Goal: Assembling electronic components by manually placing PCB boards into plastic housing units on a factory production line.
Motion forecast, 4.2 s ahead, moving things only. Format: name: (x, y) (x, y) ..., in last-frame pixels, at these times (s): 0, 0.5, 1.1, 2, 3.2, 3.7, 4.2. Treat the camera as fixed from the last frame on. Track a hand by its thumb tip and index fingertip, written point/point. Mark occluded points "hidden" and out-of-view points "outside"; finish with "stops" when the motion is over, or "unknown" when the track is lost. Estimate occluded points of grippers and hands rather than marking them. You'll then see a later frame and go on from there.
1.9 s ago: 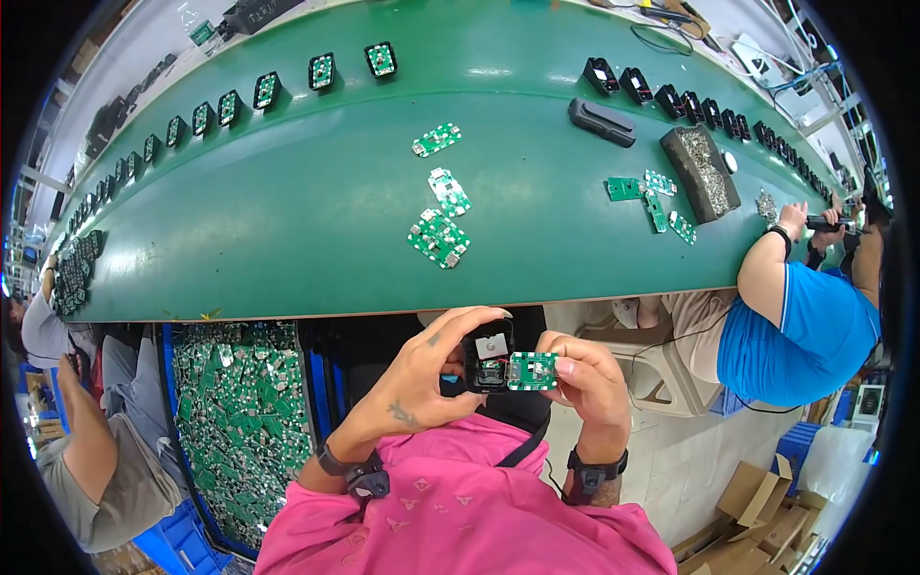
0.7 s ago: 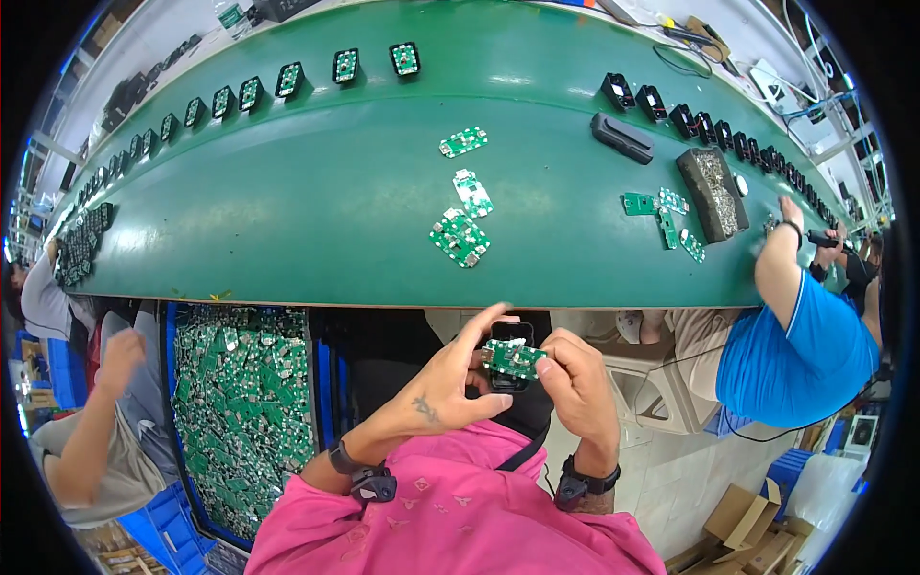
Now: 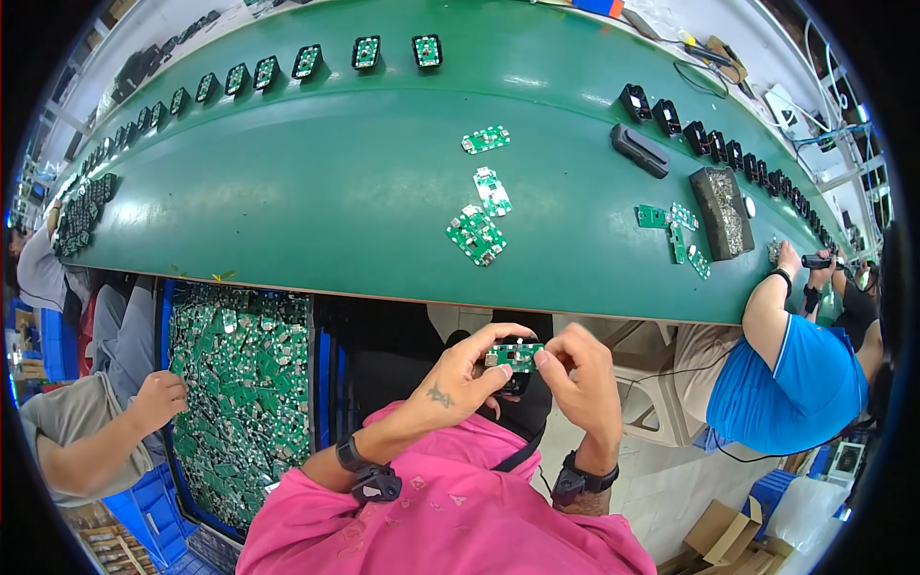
black plastic housing: (512, 362) (513, 351) (507, 330) (501, 315) (494, 318) (494, 326) (514, 332)
green circuit board: (515, 356) (505, 351) (508, 336) (505, 329) (494, 323) (489, 338) (521, 351)
left hand: (508, 371)/(527, 332) (508, 361)/(519, 323) (503, 348)/(512, 304) (497, 345)/(510, 291) (494, 338)/(501, 297) (500, 354)/(498, 297) (514, 348)/(527, 301)
right hand: (542, 361)/(551, 362) (516, 353)/(522, 340) (521, 350)/(529, 344) (526, 345)/(530, 342) (522, 332)/(525, 329) (510, 348)/(507, 347) (541, 337)/(540, 358)

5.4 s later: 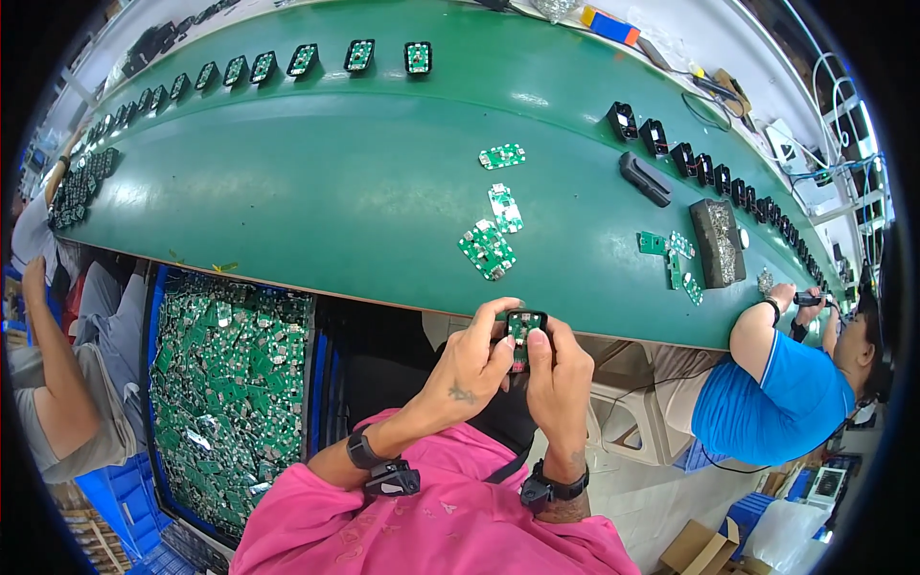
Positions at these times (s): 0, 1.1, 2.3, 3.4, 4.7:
black plastic housing: (525, 336) (516, 164) (458, 61) stops
green circuit board: (523, 336) (512, 157) (457, 59) stops
black plastic housing: (622, 121) (622, 121) (558, 115) (477, 336) (475, 305)
green circuit board: (480, 256) (480, 256) (480, 256) (509, 299) (491, 320)
left hand: (508, 338)/(518, 307) (498, 160)/(514, 161) (469, 132)/(468, 121) (479, 325)/(496, 309) (486, 339)/(471, 266)
right hand: (535, 330)/(540, 318) (541, 270)/(545, 255) (563, 142)/(582, 125) (516, 314)/(520, 293) (520, 313)/(519, 319)

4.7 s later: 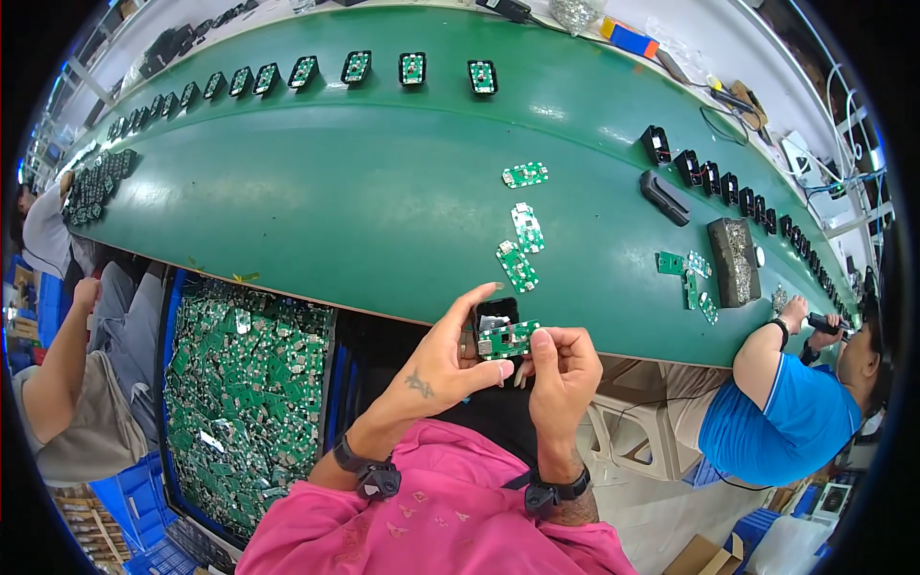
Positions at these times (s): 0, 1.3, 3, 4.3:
black plastic housing: (496, 328) (481, 335) (500, 369) (495, 282)
green circuit board: (510, 339) (497, 350) (528, 364) (502, 299)
left hand: (505, 359)/(492, 286) (487, 365)/(489, 291) (523, 392)/(528, 314) (479, 319)/(491, 255)
right hand: (539, 333)/(537, 339) (514, 363)/(517, 361) (556, 345)/(549, 363) (518, 302)/(521, 318)

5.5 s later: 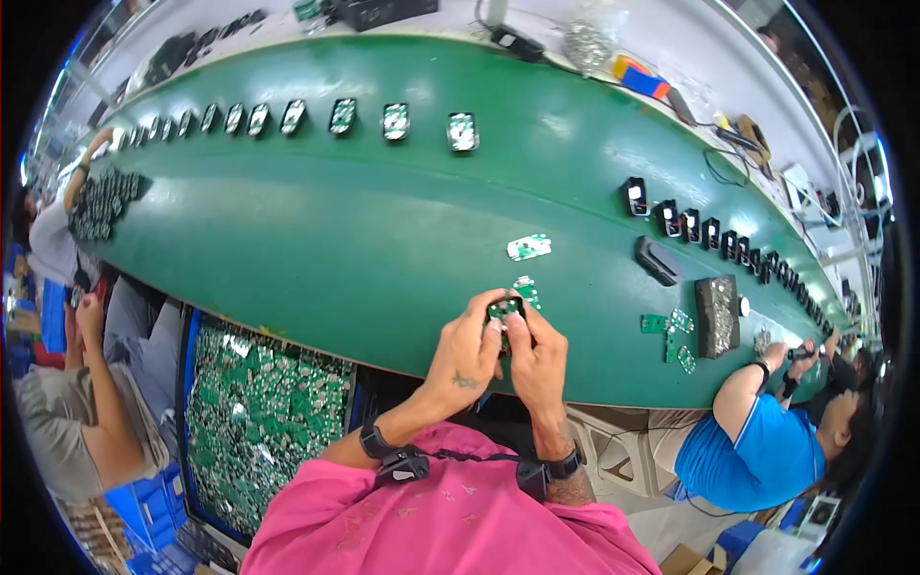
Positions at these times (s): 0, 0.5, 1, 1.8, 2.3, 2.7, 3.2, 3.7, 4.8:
black plastic housing: (505, 319) (520, 145) (512, 149) stops
green circuit board: (505, 316) (520, 143) (512, 147) stops
black plastic housing: (635, 197) (635, 197) (627, 198) (443, 331) (490, 364) (506, 363) (503, 355) (505, 350) (523, 351)
green circuit board: (513, 335) (513, 335) (513, 335) (499, 358) (522, 361) (500, 360) (492, 352) (499, 346) (518, 354)
left hand: (496, 317)/(503, 291) (508, 142)/(513, 129) (516, 143)/(512, 129) (419, 306)/(436, 293) (463, 328)/(488, 317) (491, 363)/(498, 319) (494, 357)/(491, 311) (496, 351)/(489, 301) (508, 361)/(504, 302)
right hand: (514, 314)/(515, 291) (590, 280)/(605, 271) (614, 209)/(624, 217) (508, 369)/(520, 357) (544, 350)/(535, 340) (519, 357)/(524, 340) (505, 350)/(513, 345) (504, 344)/(505, 339) (534, 364)/(537, 365)

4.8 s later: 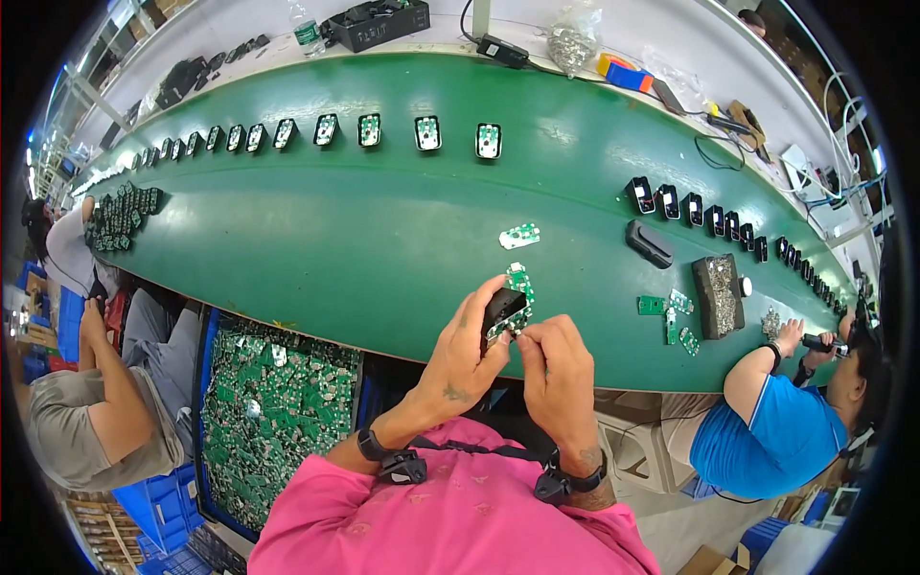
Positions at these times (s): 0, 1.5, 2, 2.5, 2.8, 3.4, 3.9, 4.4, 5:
black plastic housing: (503, 312) (524, 339) (526, 353) (549, 351) (545, 350) (536, 336) (528, 322) (536, 319) (534, 167)
green circuit board: (507, 326) (521, 345) (519, 345) (532, 337) (527, 348) (529, 336) (524, 321) (531, 316) (531, 166)
left hand: (501, 338)/(495, 282) (505, 355)/(510, 292) (516, 359)/(519, 308) (516, 346)/(515, 294) (515, 334)/(513, 285) (499, 346)/(520, 297) (504, 315)/(512, 293) (509, 314)/(515, 284) (523, 162)/(527, 153)
right hand: (526, 338)/(529, 339) (528, 355)/(530, 353) (527, 342)/(530, 342) (525, 323)/(519, 329) (509, 336)/(510, 343) (529, 331)/(531, 343) (526, 327)/(530, 303) (529, 319)/(534, 288) (590, 224)/(608, 219)

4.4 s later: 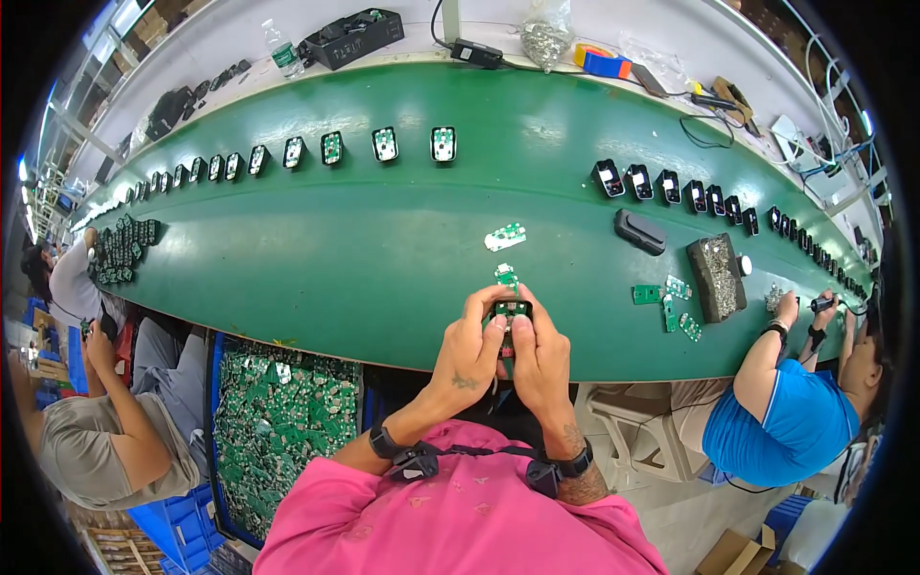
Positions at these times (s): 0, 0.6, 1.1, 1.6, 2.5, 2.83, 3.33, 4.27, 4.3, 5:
black plastic housing: (510, 322) (512, 170) (507, 148) (456, 153) stops
green circuit board: (510, 319) (510, 168) (505, 148) (456, 151) stops
black plastic housing: (608, 178) (608, 178) (603, 184) (440, 281) (463, 313) (468, 314) (473, 313) (465, 311) (467, 311) (488, 327)
green circuit board: (506, 276) (506, 276) (506, 276) (511, 289) (480, 330) (482, 327) (482, 319) (479, 322) (481, 322) (486, 349)
left hand: (498, 318)/(503, 288) (504, 164)/(509, 155) (501, 152)/(490, 139) (420, 267)/(436, 260) (442, 298)/(467, 289) (446, 299)/(472, 290) (477, 330)/(479, 288) (471, 336)/(455, 276) (471, 337)/(456, 277) (481, 361)/(485, 292)
right hand: (519, 321)/(523, 289) (577, 220)/(596, 213) (595, 197)/(612, 202) (512, 301)/(532, 286) (497, 317)/(489, 309) (506, 311)/(502, 303) (499, 314)/(500, 303) (492, 336)/(495, 335) (492, 337)/(495, 336) (504, 360)/(508, 356)

